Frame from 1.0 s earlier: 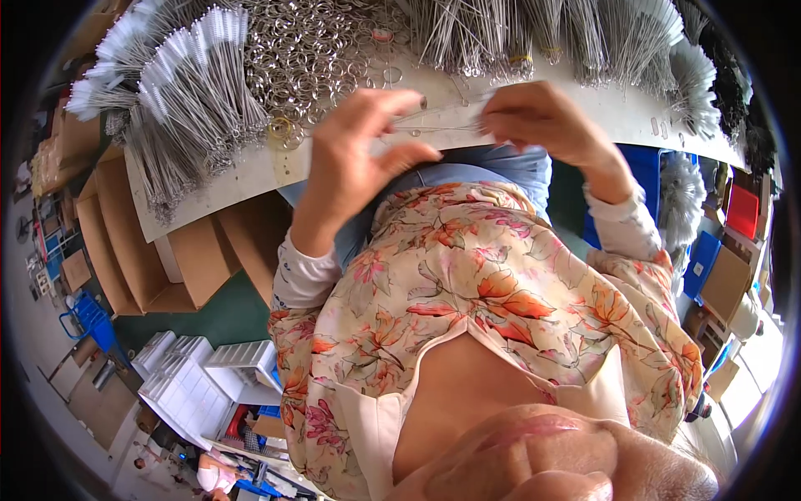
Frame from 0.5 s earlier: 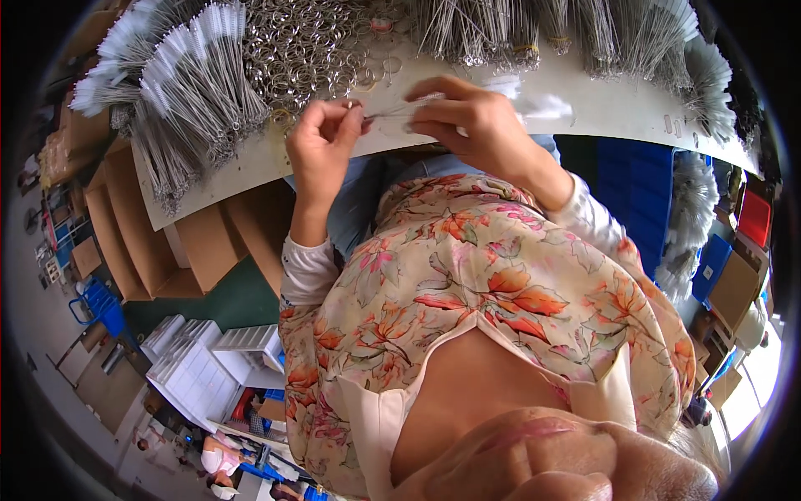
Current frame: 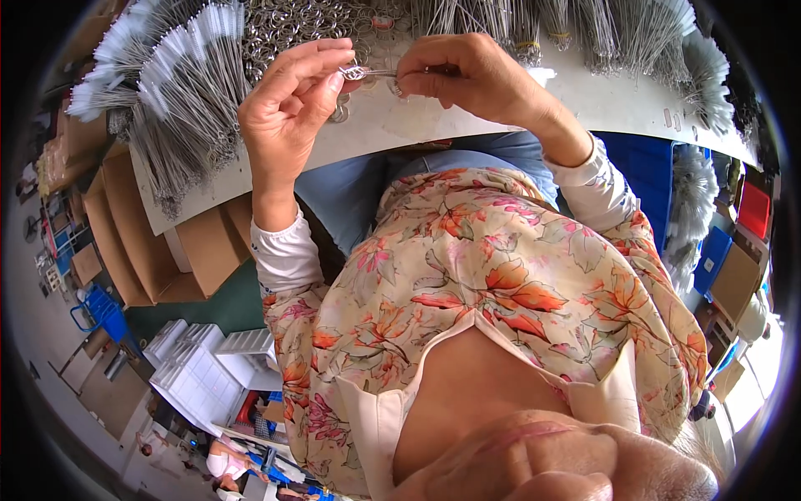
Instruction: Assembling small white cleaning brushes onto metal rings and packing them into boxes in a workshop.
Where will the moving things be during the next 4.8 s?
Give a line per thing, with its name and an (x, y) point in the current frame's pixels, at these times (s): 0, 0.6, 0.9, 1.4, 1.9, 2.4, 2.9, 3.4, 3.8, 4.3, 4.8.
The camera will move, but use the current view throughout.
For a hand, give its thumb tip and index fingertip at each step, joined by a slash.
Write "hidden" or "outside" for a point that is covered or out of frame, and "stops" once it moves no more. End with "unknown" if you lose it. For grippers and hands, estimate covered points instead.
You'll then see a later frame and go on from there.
bunch of white wire cleaning brushes: (444, 73) (410, 71) (390, 97) (215, 111) (275, 92) (279, 79) (278, 90) (293, 76) (292, 82) (238, 94) (233, 134)
metal ring: (344, 73) (339, 25) (332, 36) (99, 129) (180, 84) (198, 57) (232, 37) (244, 20) (216, 37) (291, 142) (350, 221)
left hand: (335, 75)/(344, 54) (325, 61)/(313, 3) (283, 54)/outside (84, 140)/(84, 103) (187, 98)/(152, 56) (194, 66)/(173, 21) (213, 38)/(227, 9) (192, 34)/(224, 16) (173, 61)/(199, 34) (127, 76)/(144, 30) (218, 104)/(263, 50)
right hand: (408, 85)/(406, 81) (365, 27)/(353, 38) (373, 61)/(365, 57) (436, 97)/(428, 92) (293, 29)/(236, 22) (275, 51)/(218, 36) (303, 30)/(268, 15) (297, 23)/(263, 13) (261, 32)/(228, 25) (173, 22)/(179, 5) (374, 217)/(365, 198)

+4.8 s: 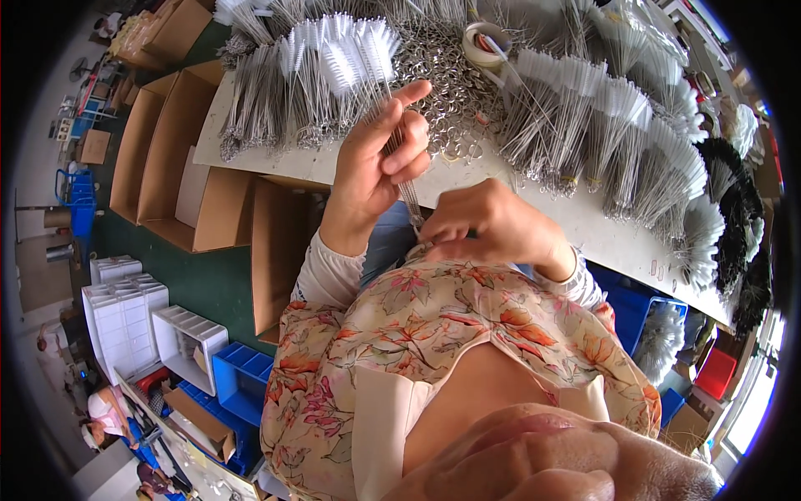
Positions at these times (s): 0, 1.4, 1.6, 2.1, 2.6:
bunch of white wire cleaning brushes: (382, 123) (389, 150) (384, 150) (372, 164) (372, 160)
metal ring: (422, 234) (414, 234) (407, 225) (401, 241) (402, 237)
left hand: (384, 96)/(431, 87) (389, 156)/(421, 146) (374, 159)/(400, 145) (353, 163)/(393, 148) (330, 161)/(388, 138)
right hand: (442, 240)/(440, 224) (393, 136)/(380, 126) (391, 131)/(381, 122) (384, 132)/(373, 132) (383, 125)/(368, 129)

